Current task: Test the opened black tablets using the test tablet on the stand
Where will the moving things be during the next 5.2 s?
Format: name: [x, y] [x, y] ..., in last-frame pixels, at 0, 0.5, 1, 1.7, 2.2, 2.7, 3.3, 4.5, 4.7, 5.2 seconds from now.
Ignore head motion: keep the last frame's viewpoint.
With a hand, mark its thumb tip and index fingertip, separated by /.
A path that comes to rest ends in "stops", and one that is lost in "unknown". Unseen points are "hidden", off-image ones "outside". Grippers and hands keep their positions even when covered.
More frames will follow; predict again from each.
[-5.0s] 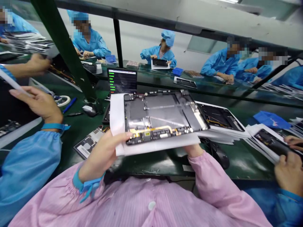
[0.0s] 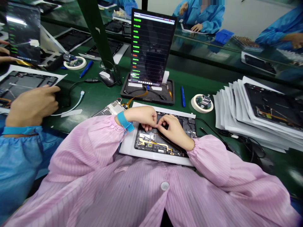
orange flex cable: [129, 102] [129, 99] [150, 122] [151, 110] stops
black USB cable: [208, 129] [208, 129] [208, 129] [208, 130] [208, 131] [201, 138] [204, 140] [206, 141] [201, 140] [201, 141]
left hand: [157, 127]/[154, 127] [157, 124]/[156, 124] [161, 82]/[161, 75] [184, 111]/[184, 111] [182, 118]/[177, 116] [182, 117]/[178, 116] [186, 115]/[179, 118] [183, 117]/[176, 119] stops
right hand: [157, 126]/[159, 126] [160, 124]/[160, 125] [160, 122]/[161, 124] [198, 130]/[193, 125] [210, 132]/[209, 137] [205, 139]/[200, 138] [207, 143]/[200, 139] [210, 142]/[206, 139] [206, 143]/[201, 139] [207, 142]/[199, 139]

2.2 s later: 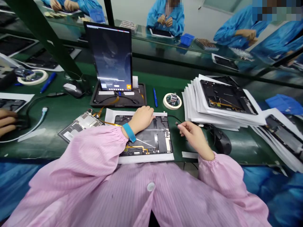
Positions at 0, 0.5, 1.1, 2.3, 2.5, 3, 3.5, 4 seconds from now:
black USB cable: [178, 124] [174, 132] [175, 133] [177, 134] [173, 134] stops
left hand: [155, 117]/[151, 115] [154, 116]/[152, 116] [156, 114]/[152, 117] [155, 116]/[150, 119] [155, 116]/[150, 119] [155, 116]/[151, 119] [156, 116]/[152, 119] [101, 85]/[101, 83]
right hand: [178, 126]/[179, 130] [176, 132]/[172, 132] [176, 136]/[171, 133] [179, 135]/[175, 133] [176, 136]/[172, 133] [176, 135]/[171, 133] [173, 136]/[170, 134] [171, 136]/[170, 133]

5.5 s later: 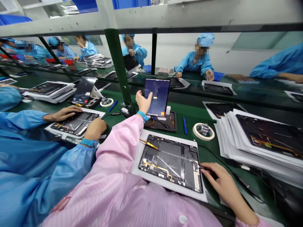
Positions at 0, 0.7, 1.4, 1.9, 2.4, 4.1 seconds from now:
black USB cable: [203, 167] [209, 152] [203, 166] [202, 167] [200, 167] [206, 176]
black computer mouse: [283, 201] [283, 201] [283, 201] [283, 201] [283, 201] [294, 208]
left hand: [151, 94]/[142, 91] [189, 143]/[182, 145] stops
right hand: [202, 170]/[201, 167] [207, 156]/[205, 157] [205, 165]/[201, 166] [201, 164]/[198, 165] [199, 169]/[198, 157] [293, 197]/outside

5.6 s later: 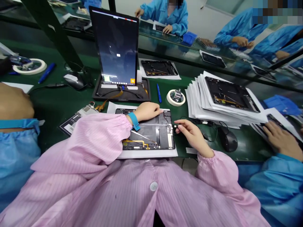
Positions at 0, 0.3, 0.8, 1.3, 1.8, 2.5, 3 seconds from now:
black USB cable: [176, 127] [175, 127] [175, 127] [175, 127] [195, 117] [179, 129] [174, 127]
right hand: [178, 125]/[174, 123] [177, 127]/[173, 122] [175, 127]/[171, 118] [175, 128]/[174, 127] [198, 117]/[196, 118] [179, 126]/[178, 120] [174, 124]/[173, 118]

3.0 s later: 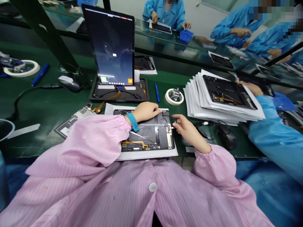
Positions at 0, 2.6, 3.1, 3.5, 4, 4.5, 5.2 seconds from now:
blue pen: [157, 93] [157, 93] [157, 93] [157, 93] [157, 93] [157, 87] [185, 120]
left hand: [162, 111]/[155, 114] [163, 110]/[156, 112] [163, 110]/[156, 112] [163, 110]/[156, 112] [163, 110]/[156, 113] [143, 81]/[143, 82] [123, 92]/[119, 91]

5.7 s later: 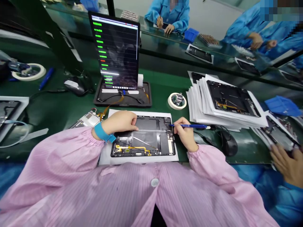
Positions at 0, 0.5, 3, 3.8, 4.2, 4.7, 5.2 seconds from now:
opened black tablet on white sheet: [199, 78] [199, 78] [186, 77] [178, 68] [150, 99] [144, 134] [144, 134]
blue pen: [190, 126] [187, 128] [149, 93] stops
orange flex cable: [105, 112] [106, 113] hidden hidden hidden [105, 102] [105, 111]
left hand: [138, 129]/[131, 126] [138, 129]/[132, 126] [129, 99]/[131, 99] [128, 99]/[130, 98] [117, 88]/[117, 90] [131, 116]/[131, 116] [128, 126]/[131, 128]
right hand: [175, 123]/[176, 125] [174, 124]/[175, 127] [181, 88]/[184, 84] [186, 63]/[186, 63] [196, 111]/[190, 77] [136, 149]/[133, 142] [135, 127]/[136, 128]

